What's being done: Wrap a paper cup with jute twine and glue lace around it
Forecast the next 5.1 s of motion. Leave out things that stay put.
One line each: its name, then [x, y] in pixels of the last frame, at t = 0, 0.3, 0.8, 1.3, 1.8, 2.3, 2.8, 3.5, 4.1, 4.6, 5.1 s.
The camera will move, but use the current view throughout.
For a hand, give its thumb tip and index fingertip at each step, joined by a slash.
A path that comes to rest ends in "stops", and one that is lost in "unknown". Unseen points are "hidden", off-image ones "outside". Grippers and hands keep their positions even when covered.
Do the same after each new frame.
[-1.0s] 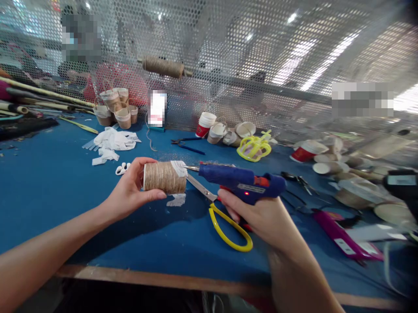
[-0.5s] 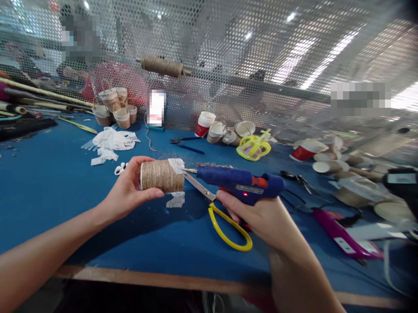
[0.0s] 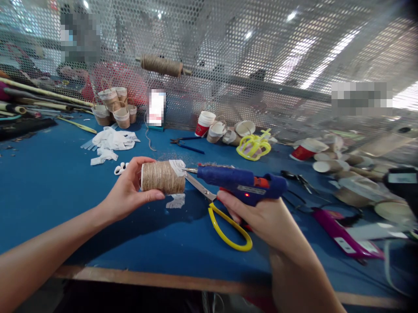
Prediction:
twine-wrapped paper cup with white lace: [163, 177] [163, 176] [164, 178] [162, 176] [162, 176] [159, 174] [159, 174] [160, 176] [166, 185] [165, 190] [155, 197]
blue hot glue gun: [240, 183] [237, 185] [234, 185] [237, 186] [240, 183] [234, 187] [233, 159] [214, 170] stops
left hand: [165, 193]/[153, 165] [164, 193]/[153, 165] [166, 195]/[154, 166] [164, 191]/[153, 164] [164, 190]/[153, 165] [158, 178]/[155, 168] [155, 169]/[155, 170] [155, 169]/[157, 174] [168, 200]/[163, 173] [161, 191]/[160, 194] [154, 176]/[149, 179]
right hand: [217, 192]/[236, 213] [215, 194]/[234, 214] [213, 194]/[233, 213] [215, 193]/[236, 216] [216, 192]/[233, 213] [211, 197]/[230, 217] [222, 165]/[225, 170] [205, 172]/[201, 164] [178, 192]/[178, 191] [176, 204]/[176, 204] [175, 218]/[176, 225]

